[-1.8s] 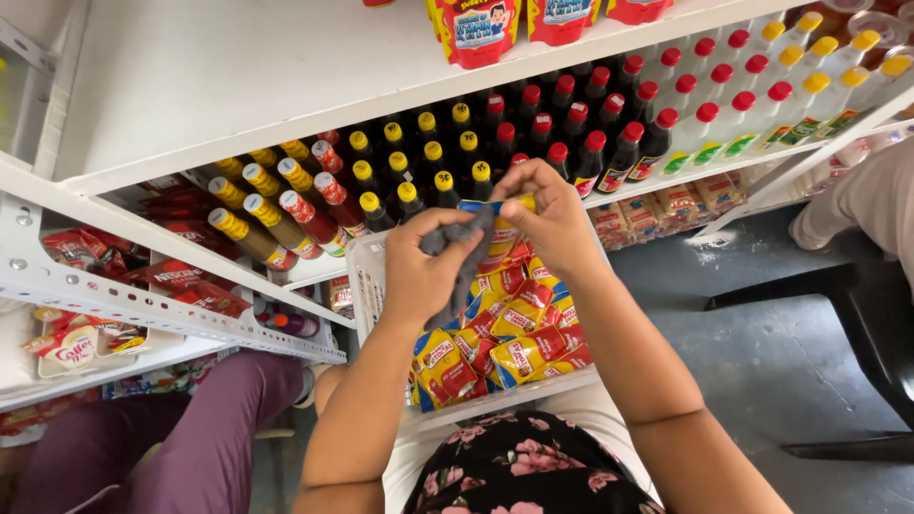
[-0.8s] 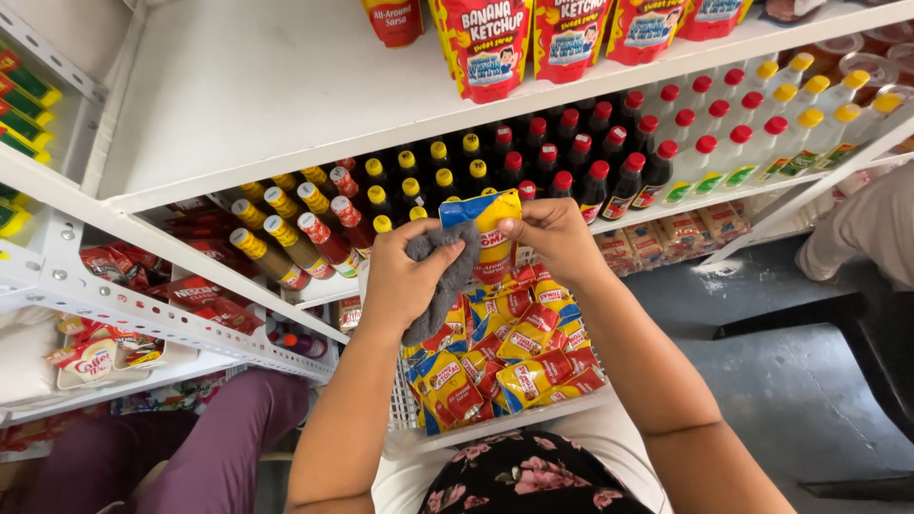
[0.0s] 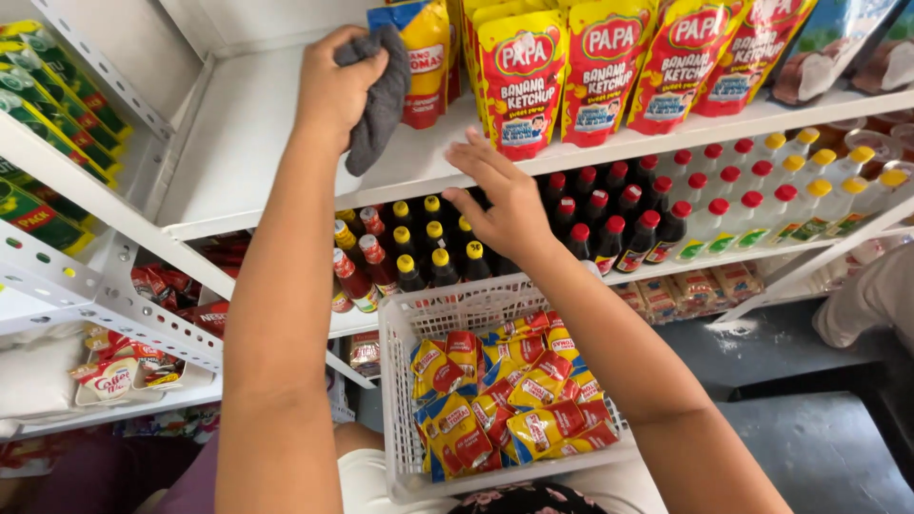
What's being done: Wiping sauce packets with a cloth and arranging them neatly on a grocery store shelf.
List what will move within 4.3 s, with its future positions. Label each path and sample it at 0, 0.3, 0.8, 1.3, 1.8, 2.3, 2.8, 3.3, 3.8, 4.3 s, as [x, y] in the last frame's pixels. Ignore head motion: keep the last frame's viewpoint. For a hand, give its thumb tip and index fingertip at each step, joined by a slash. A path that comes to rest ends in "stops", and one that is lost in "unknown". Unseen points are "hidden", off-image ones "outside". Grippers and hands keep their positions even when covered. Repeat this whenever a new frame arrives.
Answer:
gray cloth: [378, 100] [392, 71] [400, 78] [392, 84] [422, 254] [425, 354] [426, 407] [483, 369] [460, 368] [460, 353]
yellow and red sauce pouch: [418, 60] [429, 39] [436, 50] [437, 50] [457, 139] stops
yellow and red sauce pouch: [436, 371] [436, 371] [436, 371] [436, 371] [436, 371] [436, 371] [442, 359] [485, 338] [507, 346] [497, 343]
left hand: [385, 53]/[380, 45] [398, 29]/[398, 25] [410, 33]/[411, 30] [404, 40]/[405, 35] [433, 240]/[427, 222] [462, 387]/[453, 386] [467, 411]/[460, 395] [479, 381]/[475, 366] [466, 340]/[454, 318] [471, 326]/[464, 316]
right hand: [448, 193]/[450, 155] [427, 194]/[429, 142] [418, 212]/[431, 152] [418, 215]/[432, 150] [498, 258]/[505, 238] [495, 336]/[497, 330] [498, 334]/[499, 328] [505, 325]/[501, 350] [508, 315]/[489, 320] [500, 325]/[485, 330]

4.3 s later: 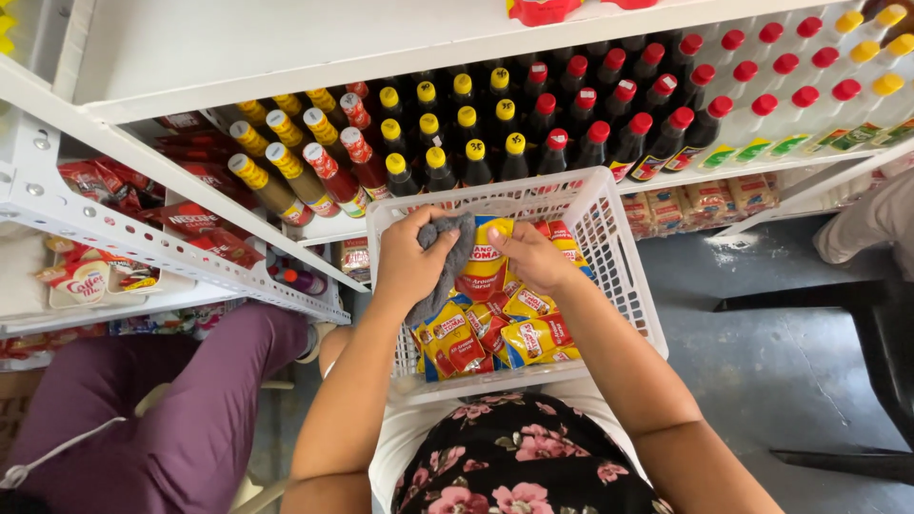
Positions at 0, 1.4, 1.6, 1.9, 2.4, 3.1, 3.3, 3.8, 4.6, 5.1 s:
gray cloth: [443, 263] [438, 234] [466, 241] [549, 247] [511, 249] [454, 255] [438, 256] [435, 242] outside outside
yellow and red sauce pouch: [484, 258] [517, 246] [543, 259] [553, 259] [542, 242] [489, 222] [483, 226] [483, 206] outside outside
left hand: [456, 233]/[450, 221] [430, 214]/[424, 192] [463, 223]/[459, 201] [544, 268]/[572, 251] [522, 288]/[539, 281] [457, 212]/[456, 209] [451, 209]/[450, 212] [455, 204]/[445, 198] outside outside
right hand: [492, 230]/[474, 235] [549, 175]/[519, 204] [560, 174]/[537, 216] [506, 205]/[479, 220] [538, 174]/[525, 225] [499, 204]/[484, 197] [489, 214]/[482, 216] [492, 188]/[481, 187] [500, 105]/[493, 92] [500, 118]/[490, 103]

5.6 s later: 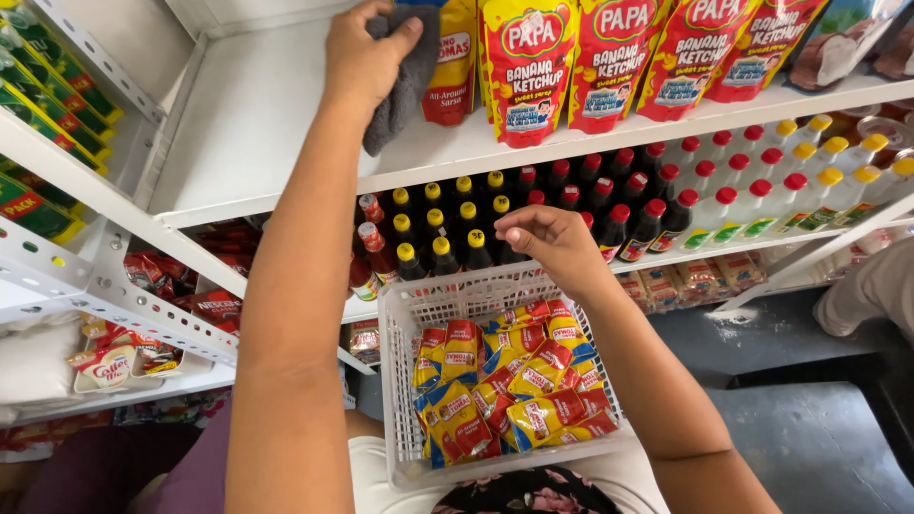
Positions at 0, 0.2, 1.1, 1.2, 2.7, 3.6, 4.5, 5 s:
gray cloth: [404, 77] [364, 116] [465, 406] [462, 409] [489, 312] [487, 341] [488, 303] [510, 324]
yellow and red sauce pouch: [448, 60] [460, 159] stops
yellow and red sauce pouch: [460, 350] [460, 350] [465, 368] [465, 366] [498, 363] [514, 317] [503, 349] [510, 308]
left hand: [417, 23]/[402, 22] [375, 29]/[348, 28] [475, 380]/[451, 376] [473, 385]/[440, 379] [496, 330]/[496, 307] [489, 331]/[481, 319] [485, 322]/[494, 298] [508, 350]/[523, 327]
right hand: [509, 232]/[501, 224] [526, 246]/[517, 237] [508, 329]/[509, 330] [506, 330]/[507, 332] [522, 324]/[479, 326] [555, 301]/[512, 284] [521, 304]/[490, 297] [581, 285]/[505, 270]

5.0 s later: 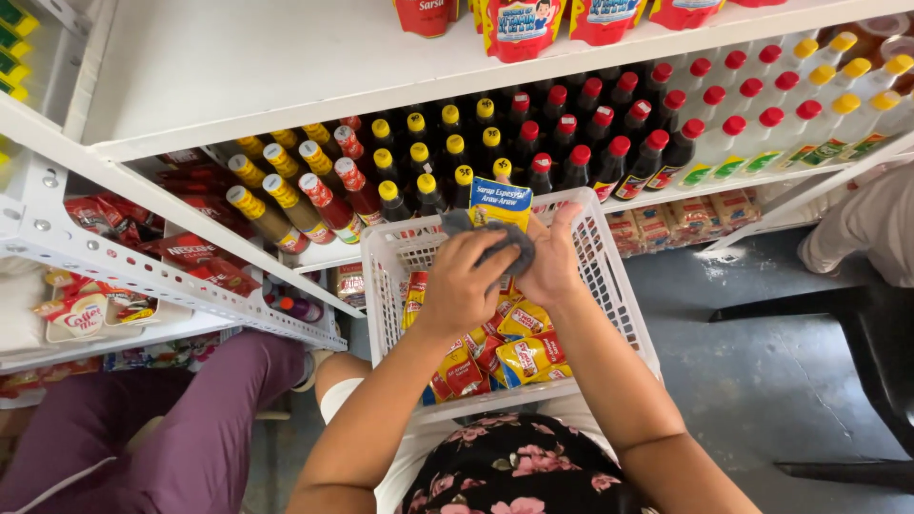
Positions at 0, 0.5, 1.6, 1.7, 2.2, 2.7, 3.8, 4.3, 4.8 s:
gray cloth: [500, 246] [466, 234] [476, 227] [480, 243] [426, 262] [419, 249] outside outside [330, 26]
yellow and red sauce pouch: [500, 228] [490, 229] [498, 235] [501, 222] [509, 217] [482, 219] outside outside [433, 60]
left hand: [497, 274]/[514, 250] [494, 236]/[473, 216] [483, 265]/[504, 249] [487, 278]/[505, 265] [442, 225]/[437, 204] [447, 200]/[440, 195] outside outside outside
right hand: [581, 202]/[495, 186] [561, 240]/[490, 189] [520, 207]/[507, 214] [528, 197]/[508, 199] [541, 180]/[522, 180] [499, 196]/[484, 203] [444, 73]/[441, 33] [433, 53]/[432, 28] [477, 85]/[454, 74]

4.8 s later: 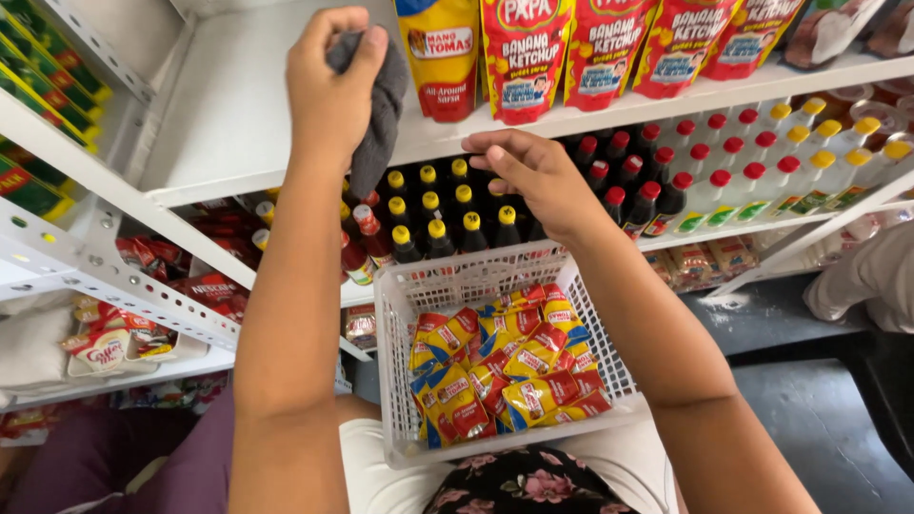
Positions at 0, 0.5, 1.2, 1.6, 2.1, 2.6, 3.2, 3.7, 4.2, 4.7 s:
gray cloth: [374, 107] [462, 351] [418, 364] [416, 353] [413, 334] [485, 288] [495, 311] [459, 332] [481, 333] [520, 346]
yellow and red sauce pouch: [451, 336] [456, 345] [459, 350] [461, 351] [480, 352] [501, 337] [504, 311] [515, 328] [508, 339] [535, 337]
left hand: [380, 33]/[367, 24] [482, 322]/[473, 318] [454, 362]/[435, 353] [452, 363]/[430, 356] [463, 345]/[463, 338] [502, 281]/[484, 263] [523, 339]/[523, 310] [468, 321]/[461, 307] [485, 310]/[480, 300] [517, 361]/[535, 341]
right hand: [493, 151]/[473, 143] [508, 308]/[500, 307] [488, 321]/[487, 316] [489, 321]/[488, 315] [491, 332]/[493, 301] [512, 300]/[480, 304] [542, 293]/[485, 283] [536, 282]/[486, 279] [492, 291]/[484, 290] [543, 258]/[484, 294]

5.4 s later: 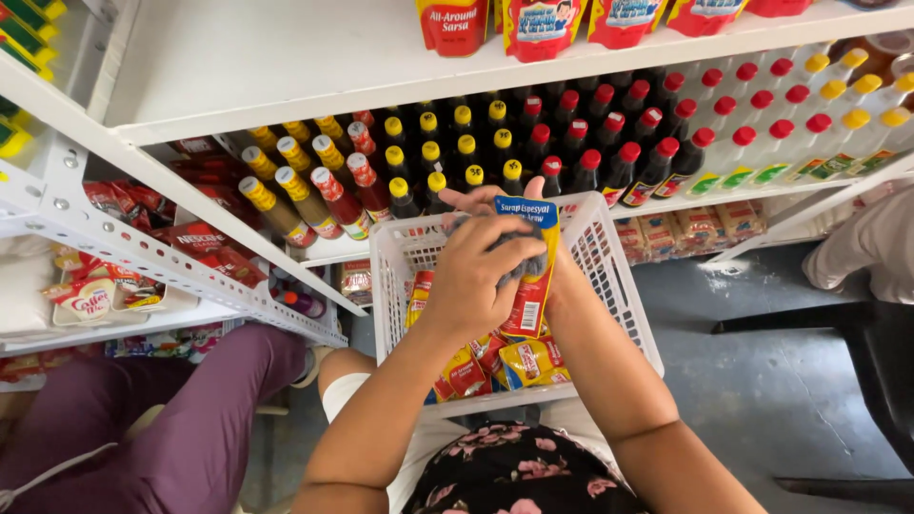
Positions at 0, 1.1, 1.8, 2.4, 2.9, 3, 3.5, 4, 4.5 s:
gray cloth: [511, 254] [451, 266] [438, 260] [428, 265] [385, 70] [393, 54] [409, 65] [395, 60] [439, 260]
yellow and red sauce pouch: [528, 266] [491, 232] [482, 225] [472, 201] outside outside outside outside hidden
left hand: [515, 263]/[537, 240] [456, 226]/[471, 205] [436, 224]/[453, 201] [433, 234]/[448, 211] [368, 21]/outside [378, 2]/outside [405, 13]/outside [390, 20]/outside [449, 233]/[447, 215]
right hand: [545, 175]/[477, 199] [486, 210]/[485, 199] [483, 219]/[478, 211] [517, 168]/[490, 188] [528, 35]/[504, 19] [508, 33]/[488, 14] [484, 39]/[471, 20] [501, 87]/[485, 60] [490, 251]/[485, 251]

